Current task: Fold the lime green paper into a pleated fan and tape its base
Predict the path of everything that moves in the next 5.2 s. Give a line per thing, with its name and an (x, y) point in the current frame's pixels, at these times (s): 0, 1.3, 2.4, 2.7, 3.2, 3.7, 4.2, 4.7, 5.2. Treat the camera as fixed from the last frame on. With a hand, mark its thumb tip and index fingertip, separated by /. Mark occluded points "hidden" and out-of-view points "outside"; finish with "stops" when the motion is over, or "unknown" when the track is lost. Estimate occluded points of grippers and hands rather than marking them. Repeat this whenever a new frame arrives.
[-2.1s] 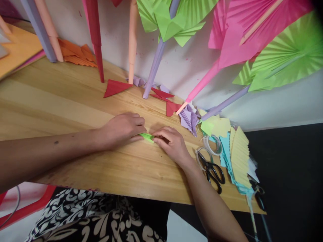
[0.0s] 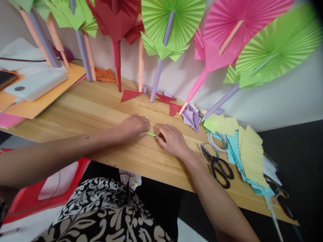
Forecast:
small lime green pleated paper: (150, 134) (144, 132) (146, 133) (146, 132) (147, 136) (149, 135) (143, 134) (150, 121) (158, 118)
left hand: (146, 131)/(144, 132) (136, 128)/(135, 130) (138, 127)/(134, 129) (138, 127)/(133, 129) (149, 131)/(146, 134) (147, 130)/(146, 134) (136, 126)/(135, 130) (145, 110)/(147, 110) (157, 116)/(155, 119)
right hand: (156, 136)/(157, 137) (154, 136)/(155, 137) (157, 137)/(158, 140) (156, 138)/(157, 139) (156, 138)/(157, 139) (156, 138)/(157, 139) (156, 138)/(158, 139) (166, 131)/(165, 132) (171, 129)/(169, 131)

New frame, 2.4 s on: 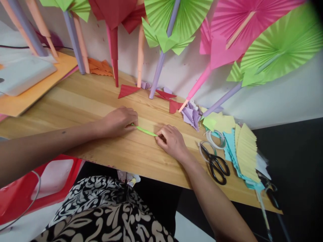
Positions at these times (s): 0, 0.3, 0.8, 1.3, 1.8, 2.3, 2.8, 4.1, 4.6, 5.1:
small lime green pleated paper: (146, 131) (145, 131) (146, 134) (149, 134) (142, 133) (150, 119) (158, 116) (157, 114) (156, 114) (153, 116)
left hand: (137, 125)/(133, 127) (137, 125)/(132, 127) (149, 130)/(145, 132) (147, 129)/(145, 133) (136, 125)/(134, 129) (145, 108)/(146, 107) (157, 114)/(155, 117) (152, 112)/(150, 116) (152, 113)/(150, 115) (146, 104)/(146, 107)
right hand: (156, 136)/(158, 138) (156, 136)/(157, 138) (156, 136)/(157, 137) (156, 136)/(157, 138) (156, 136)/(158, 138) (167, 130)/(166, 130) (171, 128)/(170, 130) (171, 128)/(170, 130) (171, 128)/(170, 130) (168, 129)/(167, 131)

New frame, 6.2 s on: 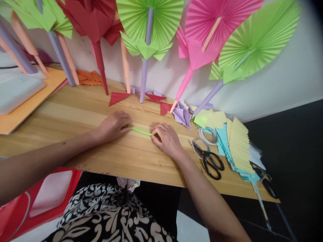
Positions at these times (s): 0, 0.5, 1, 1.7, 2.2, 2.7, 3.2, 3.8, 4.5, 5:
small lime green pleated paper: (141, 131) (137, 132) (139, 133) (140, 133) (147, 131) (148, 124) (147, 125) (150, 127) (149, 129) (150, 130)
left hand: (132, 127)/(130, 129) (129, 129)/(129, 131) (128, 129)/(127, 131) (131, 130)/(129, 132) (144, 130)/(143, 132) (143, 122)/(143, 124) (145, 125)/(143, 125) (150, 128)/(145, 135) (152, 129)/(145, 137) (149, 130)/(152, 130)
right hand: (152, 136)/(152, 137) (138, 135)/(138, 132) (148, 136)/(148, 136) (151, 136)/(151, 138) (152, 134)/(150, 133) (157, 129)/(156, 131) (155, 130)/(153, 130) (156, 130)/(152, 124) (156, 131)/(152, 124) (154, 131)/(151, 129)

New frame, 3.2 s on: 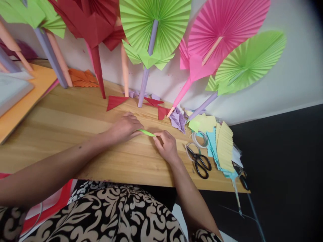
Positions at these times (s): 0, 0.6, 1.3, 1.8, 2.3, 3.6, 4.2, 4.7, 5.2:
small lime green pleated paper: (146, 132) (150, 136) (149, 138) (150, 138) (150, 137) (143, 134) (144, 135) (146, 138) (146, 140)
left hand: (144, 133)/(142, 132) (151, 138)/(145, 144) (152, 139)/(145, 145) (148, 139)/(151, 137) (150, 138)/(149, 139) (137, 132)/(137, 133) (138, 132)/(137, 134) (146, 140)/(144, 138) unknown
right hand: (154, 137)/(152, 137) (156, 139)/(152, 133) (156, 140)/(151, 132) (153, 139)/(150, 136) (150, 142)/(150, 137) (151, 138)/(150, 138) (151, 138)/(149, 137) (148, 140)/(150, 140) (189, 142)/(186, 140)

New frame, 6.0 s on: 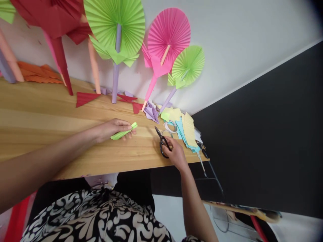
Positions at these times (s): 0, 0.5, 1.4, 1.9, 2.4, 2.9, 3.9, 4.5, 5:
small lime green pleated paper: (124, 132) (122, 126) (120, 118) (126, 109) (128, 114) (129, 118) (130, 113) (127, 110) (129, 107)
large black scissors: (163, 142) (159, 148) (167, 142) stops
thin white tape roll: (166, 135) (166, 135) (147, 132) (140, 127) (130, 127) stops
left hand: (135, 128)/(135, 133) (132, 122)/(130, 127) (128, 113)/(127, 119) (126, 110)/(123, 119) (127, 115)/(130, 114) (130, 118)/(129, 120) (121, 111)/(119, 114) (123, 105)/(123, 107) (122, 106)/(120, 111)
right hand: (164, 146)/(164, 137) (162, 150)/(160, 144) (148, 140)/(146, 140) (141, 118)/(137, 118) (133, 119)/(130, 116) (131, 120)/(130, 118) (139, 116)/(137, 114) (136, 115)/(136, 116) (139, 113)/(141, 114)

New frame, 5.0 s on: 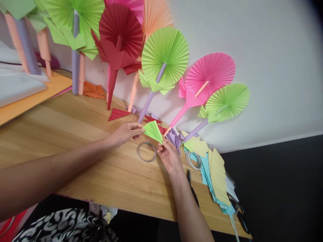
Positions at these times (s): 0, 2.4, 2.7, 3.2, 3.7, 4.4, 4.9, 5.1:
small lime green pleated paper: (153, 131) (149, 144) (149, 144) (148, 144) (147, 142) (145, 128) stops
thin white tape roll: (147, 152) (147, 152) (147, 152) (147, 152) (147, 152) (144, 152) (157, 146) (158, 140)
left hand: (147, 130)/(144, 133) (151, 145)/(147, 144) (150, 145)/(146, 146) (147, 144)/(142, 146) (145, 142)/(140, 142) (143, 130)/(147, 128) stops
right hand: (162, 141)/(163, 141) (151, 146)/(151, 141) (152, 145)/(151, 145) (151, 146)/(148, 146) (154, 145)/(151, 146) (140, 142)/(142, 145) (158, 148)/(153, 142) (158, 139)/(153, 134)

